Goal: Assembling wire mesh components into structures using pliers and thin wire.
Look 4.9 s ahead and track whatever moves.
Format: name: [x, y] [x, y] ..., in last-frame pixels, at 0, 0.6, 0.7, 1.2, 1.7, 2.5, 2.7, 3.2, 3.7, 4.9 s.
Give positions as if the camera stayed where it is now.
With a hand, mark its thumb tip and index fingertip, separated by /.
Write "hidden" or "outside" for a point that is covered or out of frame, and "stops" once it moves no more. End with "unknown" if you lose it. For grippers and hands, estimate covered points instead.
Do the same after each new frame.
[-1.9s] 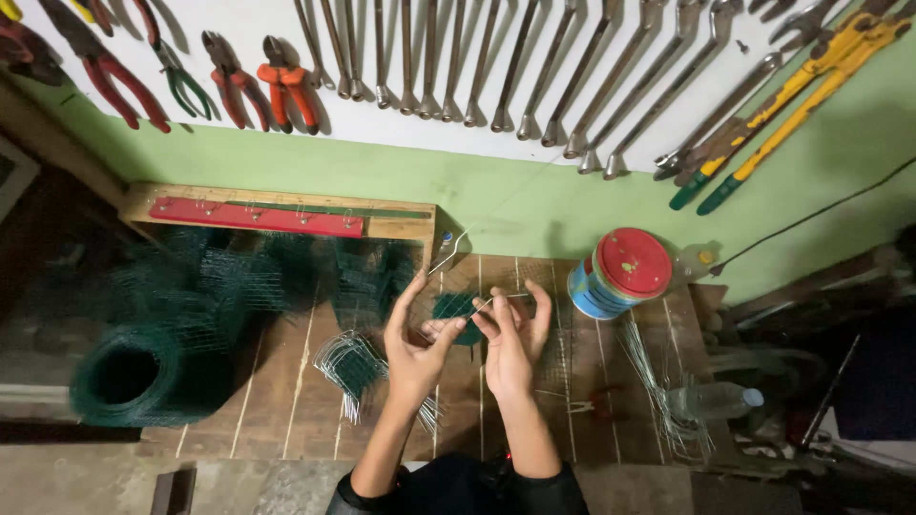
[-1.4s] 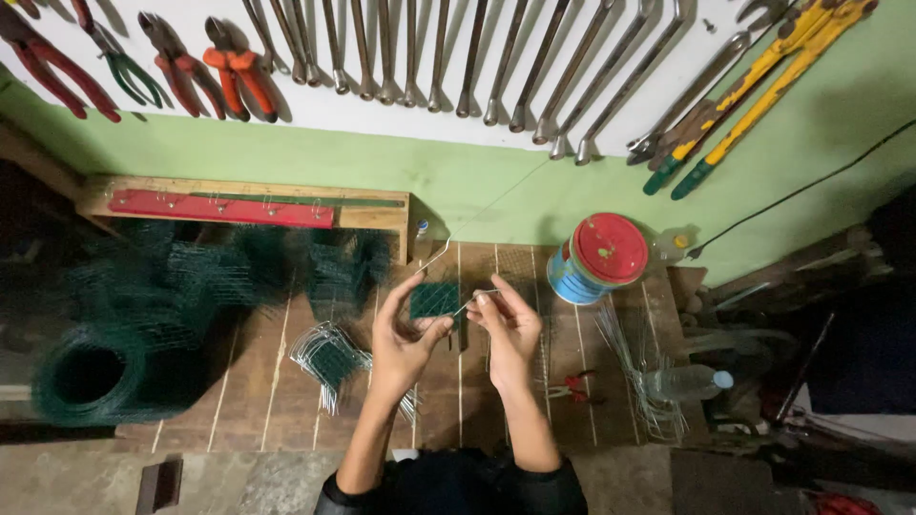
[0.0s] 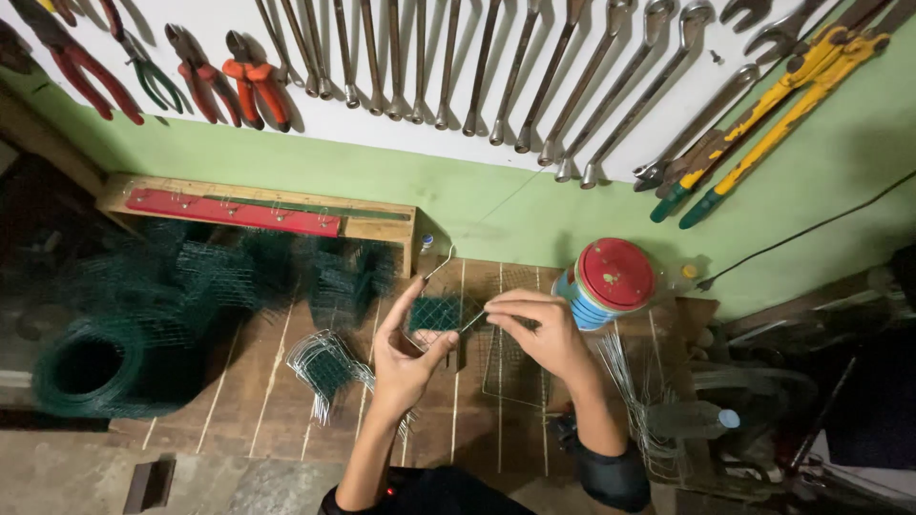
bent wire frame with mesh panel: [441, 303] [430, 301] [429, 302] [430, 305] [422, 309] [426, 318] [421, 313] [383, 298] [368, 284] [369, 295]
red-handled needle-nose pliers: [553, 419] [553, 419] [553, 419] [553, 419] [553, 419] [553, 419] [553, 419] [571, 409] [579, 404] [444, 332]
left hand: [454, 338]/[421, 282] [443, 332]/[414, 273] [442, 331]/[413, 273] [443, 336]/[411, 282] [438, 338]/[405, 287] [442, 345]/[407, 300] [429, 344]/[397, 298] [392, 330]/[361, 285] [379, 319]/[344, 272] [381, 329]/[349, 280]
right hand: [493, 317]/[492, 305] [483, 315]/[475, 303] [484, 314]/[474, 301] [485, 313]/[474, 303] [476, 311]/[501, 277] [472, 320]/[492, 306] [480, 320]/[497, 295] [533, 410]/[550, 388] [578, 431]/[579, 401] [463, 340]/[463, 307]

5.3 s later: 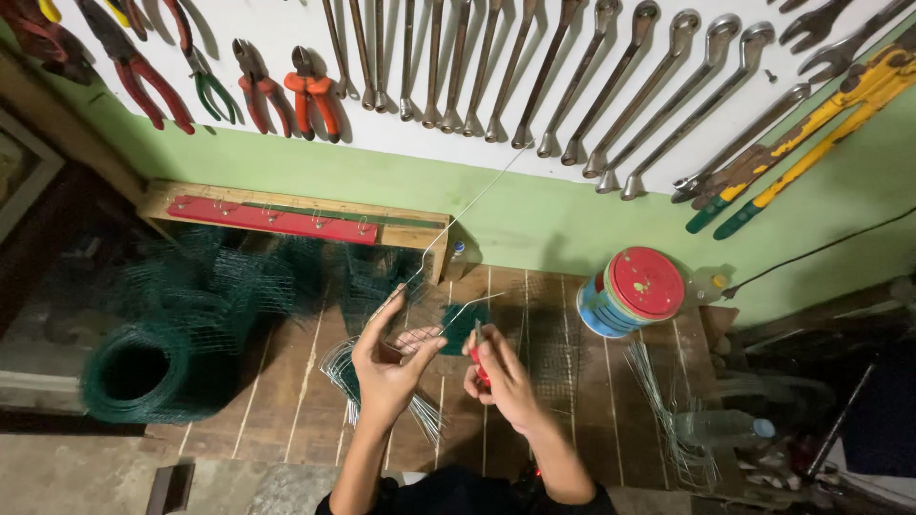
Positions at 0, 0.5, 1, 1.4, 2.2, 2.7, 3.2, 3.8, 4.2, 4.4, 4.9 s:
bent wire frame with mesh panel: [424, 308] [419, 314] [422, 316] [433, 315] [436, 315] [434, 316] [441, 316] [439, 320] [436, 321] [419, 316] [416, 326]
red-handled needle-nose pliers: [479, 358] [468, 331] [473, 330] [483, 327] [483, 332] [483, 333] [485, 330] [486, 316] [496, 312] [487, 322] [470, 320]
left hand: [437, 342]/[405, 294] [432, 348]/[402, 302] [433, 355]/[403, 297] [432, 352]/[417, 295] [437, 355]/[418, 300] [441, 356]/[418, 297] [441, 355]/[425, 300] [431, 358]/[431, 309] [433, 358]/[423, 302] [427, 355]/[387, 317] [435, 346]/[402, 336]
right hand: [482, 345]/[469, 349] [466, 331]/[461, 328] [468, 332]/[473, 315] [470, 326]/[478, 312] [474, 332]/[481, 318] [475, 334]/[482, 324] [478, 332]/[483, 321] [475, 338]/[484, 313] [480, 333]/[489, 309] [482, 330]/[486, 315] [469, 328]/[470, 323]

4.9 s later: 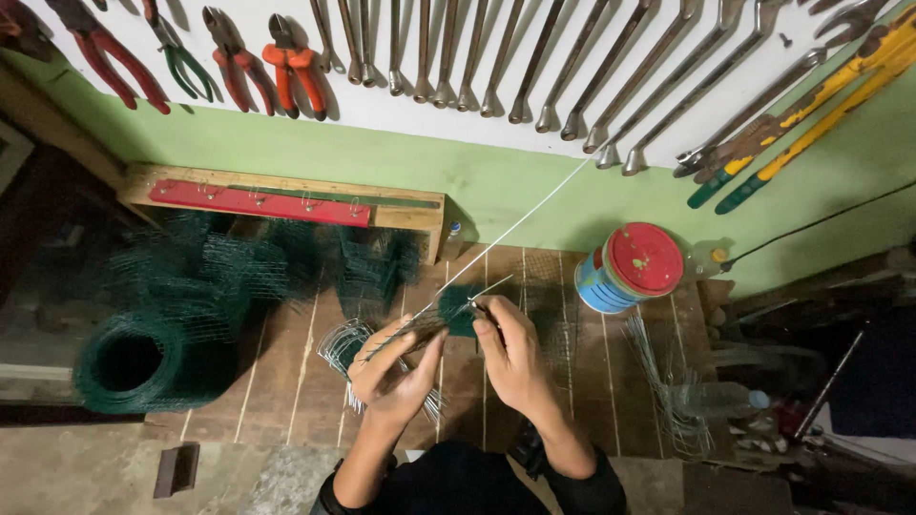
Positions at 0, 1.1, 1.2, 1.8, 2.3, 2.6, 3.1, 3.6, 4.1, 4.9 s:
bent wire frame with mesh panel: [422, 318] [428, 309] [428, 310] [462, 309] [492, 313] [500, 317] [509, 320] [529, 317] [520, 312] [539, 316]
red-handled needle-nose pliers: [481, 313] [487, 314] [487, 315] [522, 321] [550, 328] [557, 331] [564, 326] [582, 329] [628, 308] [597, 334]
left hand: [442, 337]/[409, 330] [440, 339]/[404, 302] [441, 340]/[405, 302] [476, 341]/[443, 294] [506, 350]/[476, 294] [513, 352]/[483, 296] [528, 359]/[493, 301] [549, 356]/[499, 297] [508, 338]/[501, 319] [531, 351]/[514, 322]
right hand: [478, 318]/[478, 312] [484, 317]/[492, 309] [486, 318]/[487, 303] [525, 326]/[521, 312] [549, 334]/[551, 332] [556, 336]/[557, 327] [558, 331]/[556, 317] [571, 323]/[564, 325] [608, 303]/[597, 297] [587, 323]/[581, 311]

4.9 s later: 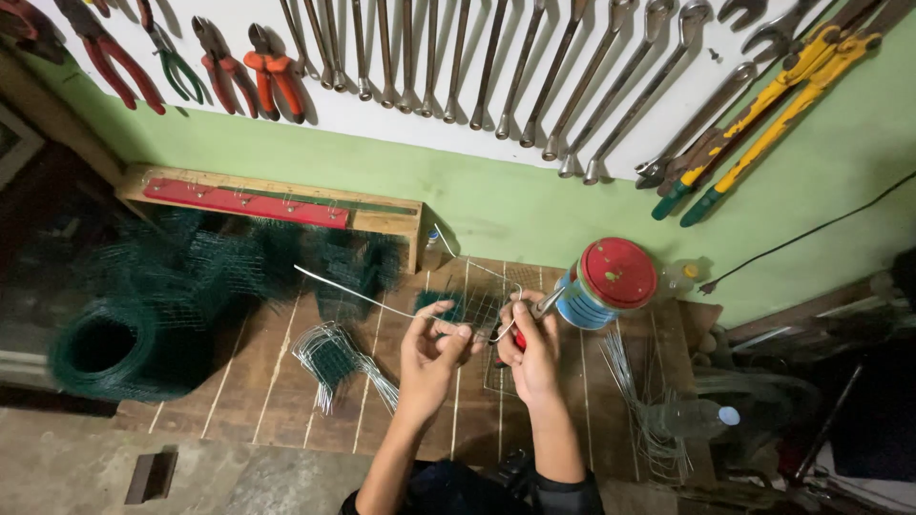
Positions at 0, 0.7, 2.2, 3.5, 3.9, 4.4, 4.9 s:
bent wire frame with mesh panel: [475, 299] [470, 301] [452, 294] [426, 274] [426, 277] [418, 280] [400, 276]
red-handled needle-nose pliers: [531, 319] [525, 321] [506, 311] [488, 306] [487, 311] [478, 313] [455, 325]
left hand: [463, 331]/[451, 304] [465, 332]/[459, 310] [445, 322]/[446, 302] [426, 302]/[416, 278] [425, 308]/[413, 284] [423, 313]/[409, 285] [412, 306]/[399, 281]
right hand: [521, 307]/[518, 297] [518, 305]/[518, 293] [499, 291]/[492, 280] [448, 307]/[470, 270] [446, 314]/[471, 277] [440, 314]/[463, 276] [429, 307]/[436, 294]

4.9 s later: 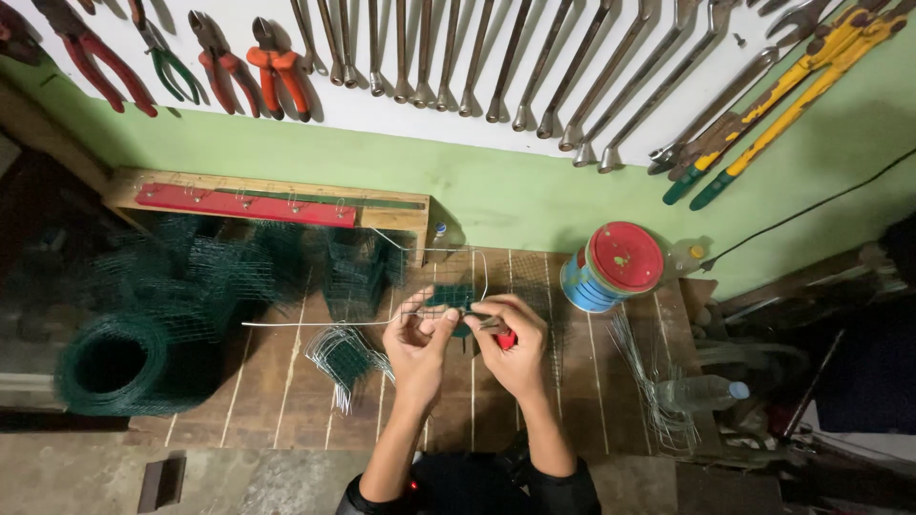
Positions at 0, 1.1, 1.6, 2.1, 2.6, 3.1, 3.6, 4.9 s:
bent wire frame with mesh panel: [438, 286] [417, 269] [410, 279] [416, 287] [411, 285] [393, 285] [398, 276] [413, 279]
red-handled needle-nose pliers: [499, 333] [485, 323] [486, 305] [488, 312] [492, 309] [450, 302] [451, 301] [462, 308]
left hand: [452, 315]/[434, 290] [429, 300]/[411, 273] [427, 304]/[408, 283] [436, 311]/[419, 292] [436, 311]/[414, 293] [426, 305]/[403, 293] [428, 304]/[404, 292] [434, 305]/[408, 278]
right hand: [471, 316]/[479, 304] [464, 311]/[462, 319] [447, 307]/[465, 301] [454, 313]/[472, 290] [455, 309]/[486, 281] [449, 307]/[442, 302] [448, 305]/[446, 302] [460, 303]/[459, 296]

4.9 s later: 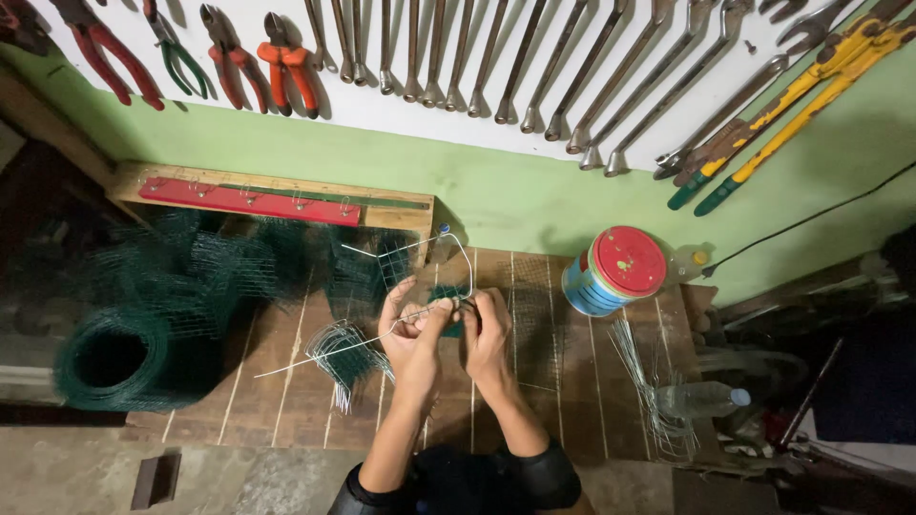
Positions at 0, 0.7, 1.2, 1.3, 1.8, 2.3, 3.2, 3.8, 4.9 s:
bent wire frame with mesh panel: [422, 279] [430, 278] [443, 283] [443, 282] [418, 275] [428, 281] [426, 270] [432, 275] [466, 287]
red-handled needle-nose pliers: [471, 309] [479, 308] [489, 299] [491, 297] [475, 299] [468, 304] [472, 302] [482, 297] [529, 286]
left hand: [444, 306]/[417, 278] [449, 307]/[431, 285] [450, 309]/[436, 290] [450, 310]/[437, 291] [442, 299]/[419, 285] [453, 297]/[435, 296] [451, 301]/[429, 291] [459, 308]/[438, 292] [448, 313]/[441, 294]
right hand: [468, 304]/[468, 298] [468, 304]/[471, 301] [472, 308]/[482, 289] [470, 310]/[482, 287] [474, 311]/[473, 308] [477, 310]/[466, 296] [470, 305]/[456, 307] [468, 306]/[480, 289] [526, 283]/[517, 264]

